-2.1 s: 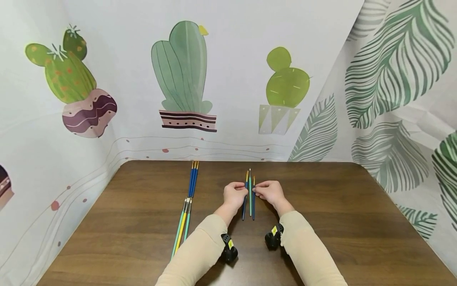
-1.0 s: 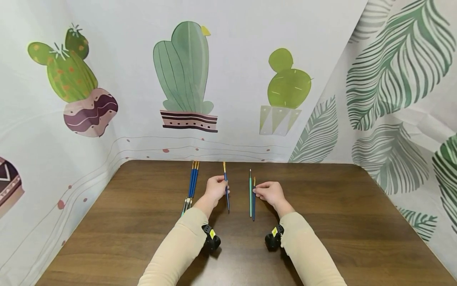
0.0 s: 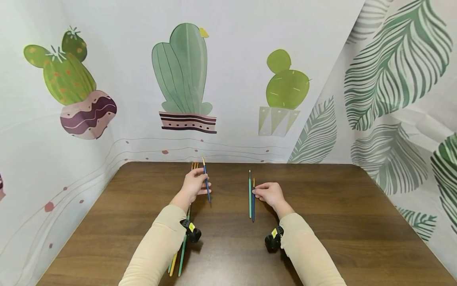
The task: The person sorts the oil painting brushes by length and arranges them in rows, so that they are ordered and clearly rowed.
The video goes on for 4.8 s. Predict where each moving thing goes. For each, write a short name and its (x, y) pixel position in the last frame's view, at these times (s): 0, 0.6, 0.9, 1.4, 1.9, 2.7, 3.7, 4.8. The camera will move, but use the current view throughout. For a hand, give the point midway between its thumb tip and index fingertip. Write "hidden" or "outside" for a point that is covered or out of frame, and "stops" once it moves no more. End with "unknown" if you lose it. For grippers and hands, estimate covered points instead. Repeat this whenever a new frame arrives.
short blue paintbrush: (206, 180) (192, 177) (185, 178) (185, 179) (187, 181) stops
left hand: (207, 172) (191, 172) (185, 172) (186, 174) (187, 176) (187, 178) (188, 174) (222, 180)

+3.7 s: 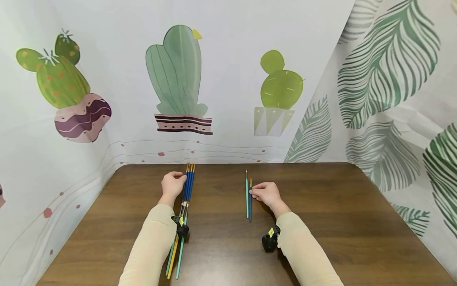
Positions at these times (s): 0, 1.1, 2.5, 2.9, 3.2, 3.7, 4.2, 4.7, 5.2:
left hand: (184, 175) (219, 181) (248, 186) (248, 186) (249, 188) (252, 191) (251, 190) (251, 189) (245, 187)

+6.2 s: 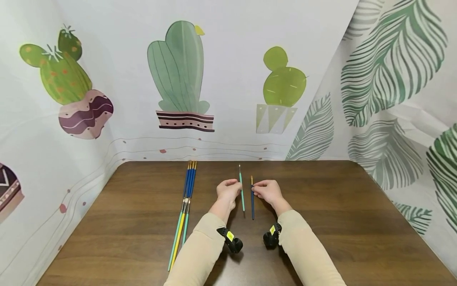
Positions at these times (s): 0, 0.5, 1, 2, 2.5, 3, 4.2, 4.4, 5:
long mint green paintbrush: (242, 189) (241, 189) (239, 191) (211, 199) (194, 205) (183, 211) (172, 229) stops
left hand: (241, 185) (241, 184) (240, 184) (212, 191) (194, 196) (185, 200) (175, 220) (174, 222) (175, 224)

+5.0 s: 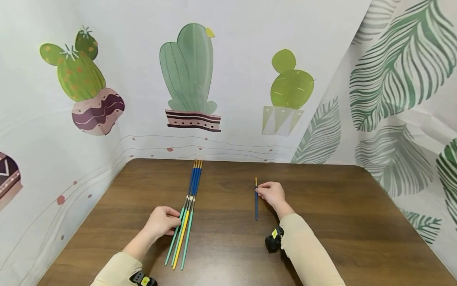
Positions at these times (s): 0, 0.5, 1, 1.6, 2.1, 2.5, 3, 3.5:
short blue paintbrush: (256, 199) (254, 199) (254, 196) (253, 195) (246, 192) (233, 189) (218, 184) (207, 182)
right hand: (258, 189) (252, 190) (253, 190) (250, 189) (242, 184) (231, 180) (217, 174) (209, 172)

